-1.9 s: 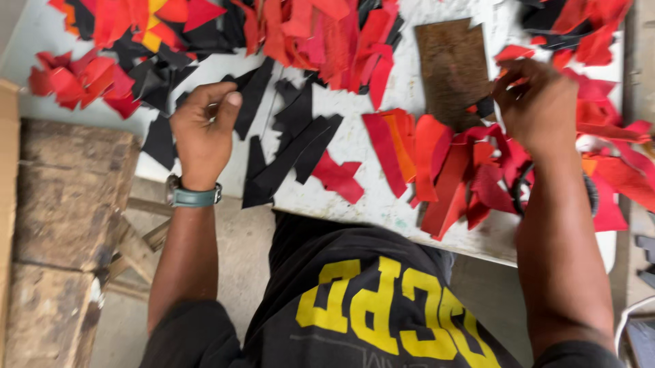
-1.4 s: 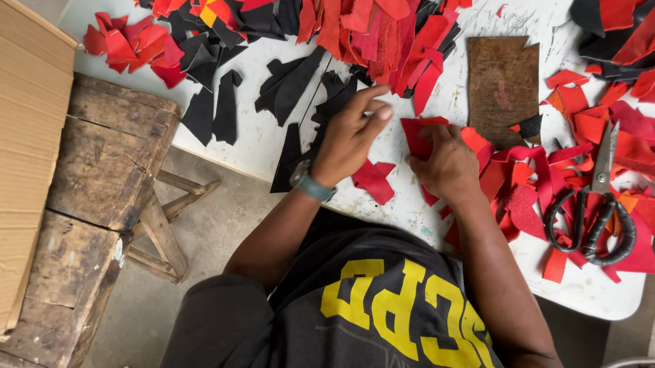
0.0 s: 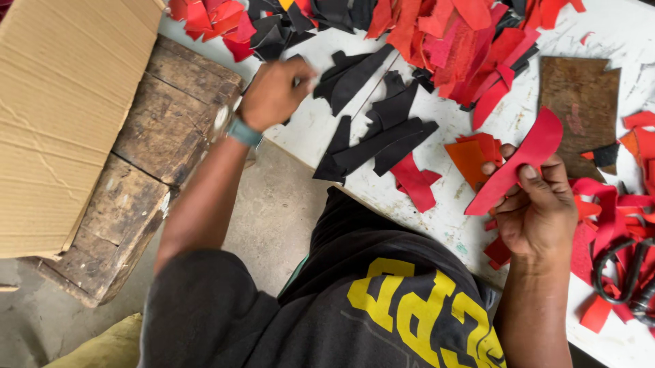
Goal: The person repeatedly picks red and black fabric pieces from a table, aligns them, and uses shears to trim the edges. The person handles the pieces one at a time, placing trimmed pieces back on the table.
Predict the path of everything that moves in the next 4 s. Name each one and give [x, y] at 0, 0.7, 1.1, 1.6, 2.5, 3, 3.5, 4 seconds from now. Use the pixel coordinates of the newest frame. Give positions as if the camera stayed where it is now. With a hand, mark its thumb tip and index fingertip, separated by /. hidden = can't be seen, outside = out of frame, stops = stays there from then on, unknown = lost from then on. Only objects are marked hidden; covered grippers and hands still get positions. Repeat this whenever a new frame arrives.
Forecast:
long curved red fabric piece: [518, 164] [441, 152] [434, 161] [410, 141] [466, 148] [479, 154] [483, 156] [496, 158]
wide angular black fabric piece: [337, 76] [357, 67] [337, 111] [346, 88] stops
long tapered black fabric piece: [360, 78] [369, 69] [355, 109] [364, 85] stops
short pointed black fabric piece: [258, 93] [258, 93] [258, 93] [258, 93] [258, 93] [286, 98] [284, 117] [293, 125]
left hand: [312, 84]/[312, 75] [357, 89]/[348, 67] [350, 104]/[349, 94] [350, 201]/[355, 174] [344, 149]/[346, 144] [285, 114]/[283, 108] [275, 104]/[267, 94] [284, 120]/[272, 103]
right hand: [528, 168]/[531, 163] [449, 150]/[443, 133] [442, 156]/[434, 141] [415, 136]/[410, 125] [470, 149]/[466, 133] [485, 157]/[483, 141] [488, 160]/[487, 142] [502, 160]/[500, 141]

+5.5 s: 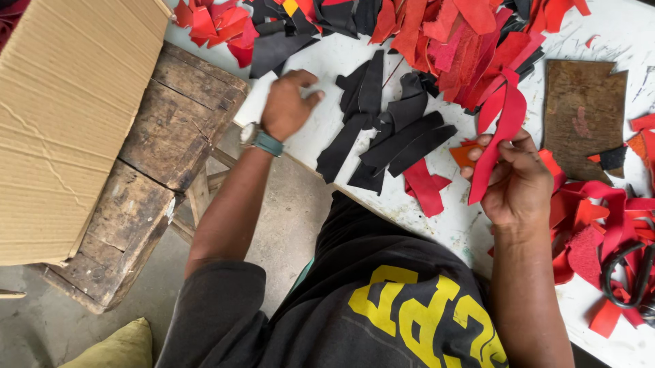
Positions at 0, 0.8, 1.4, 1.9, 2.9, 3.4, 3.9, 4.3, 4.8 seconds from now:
long curved red fabric piece: [498, 141] [461, 159] [439, 82] [513, 111] [438, 102] [442, 92] [484, 117] [554, 216] [518, 227]
wide angular black fabric piece: [352, 88] [334, 49] [375, 36] [346, 47] [328, 50] [362, 101] [395, 88] [492, 80] [562, 110]
long tapered black fabric piece: [370, 87] [355, 50] [405, 33] [476, 101] [402, 96] [410, 85] [407, 86] stops
left hand: [321, 96]/[313, 82] [345, 46]/[337, 24] [379, 26]/outside [344, 41]/[338, 16] [330, 36]/[328, 30] [346, 82]/[348, 78] [381, 79]/[382, 80] [494, 60]/[496, 52] [581, 103]/[584, 89]
right hand: [509, 144]/[503, 128] [466, 159]/[462, 145] [410, 88]/[427, 74] [489, 115]/[501, 99] [406, 113]/[419, 100] [408, 106]/[421, 96] [496, 106]/[470, 88] [552, 217]/[556, 195] [513, 226]/[515, 210]

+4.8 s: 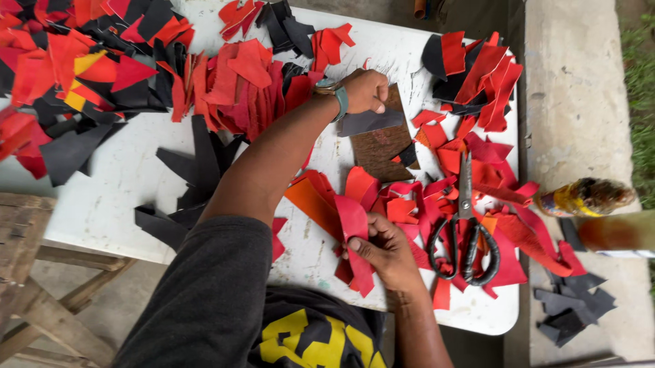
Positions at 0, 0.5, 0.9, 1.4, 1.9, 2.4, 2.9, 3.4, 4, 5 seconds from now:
long curved red fabric piece: [354, 241] [353, 245] [349, 245] [365, 240] [370, 226] [355, 202] [356, 201] [352, 202] [350, 205] [348, 211]
wide angular black fabric piece: [370, 120] [372, 121] [373, 123] [377, 117] [327, 187] [323, 203] [327, 205] [325, 204] [322, 207] [319, 213]
left hand: [382, 110]/[380, 99] [384, 114]/[380, 100] [374, 129]/[381, 112] [359, 126]/[384, 104] [339, 169]/[346, 159] [335, 181]/[340, 178] [339, 182]/[342, 177] [337, 181]/[335, 181] [334, 182]/[335, 181] [329, 197]/[336, 186]
right hand: [349, 242]/[349, 226] [345, 247]/[343, 230] [343, 249]/[343, 233] [359, 238]/[366, 205] [376, 210]/[383, 195] [364, 190]/[371, 169] [364, 189]/[370, 169] [358, 191]/[363, 173] [356, 193]/[361, 175] [346, 204]/[355, 183]

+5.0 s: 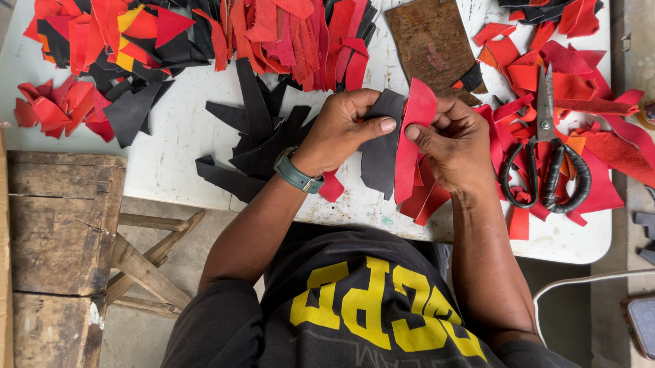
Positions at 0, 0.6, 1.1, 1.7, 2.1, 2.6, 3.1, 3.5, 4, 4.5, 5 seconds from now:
long curved red fabric piece: [412, 138] [409, 140] [412, 159] [410, 152] [411, 128] [416, 143] [416, 150] [413, 144] [424, 114] [429, 114] [438, 115]
wide angular black fabric piece: [382, 143] [380, 148] [381, 160] [382, 156] [382, 137] [383, 142] [382, 149] [384, 138] [387, 109] [391, 109] [401, 109]
left hand: [392, 124]/[398, 112] [395, 129]/[395, 114] [397, 120]/[400, 120] [399, 124]/[394, 121] [401, 100]/[401, 91] [394, 145]/[395, 122] [394, 149]/[386, 106] [394, 141]/[381, 104] [391, 144]/[390, 126] [395, 141]/[389, 110] [404, 142]/[397, 108]
right hand: [411, 130]/[420, 105] [404, 134]/[415, 109] [421, 122]/[426, 113] [414, 124]/[419, 114] [416, 128]/[419, 120] [413, 143]/[409, 132] [407, 151]/[405, 140] [404, 144]/[404, 133] [412, 148]/[410, 149] [419, 151]/[414, 143] [421, 146]/[411, 136]

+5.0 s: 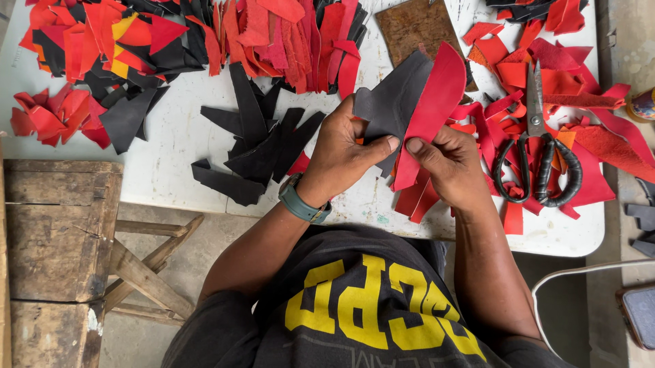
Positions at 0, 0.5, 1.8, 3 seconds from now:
long curved red fabric piece: [430, 112] [431, 107] [425, 96] [428, 136]
wide angular black fabric piece: [392, 107] [393, 101] [386, 96] [391, 130]
left hand: [396, 140]/[388, 106] [394, 137]/[387, 103] [388, 155]/[390, 129] [402, 145]/[397, 119]
right hand: [413, 144]/[404, 134] [414, 146]/[413, 151] [410, 155]/[414, 148] [415, 149]/[412, 136]

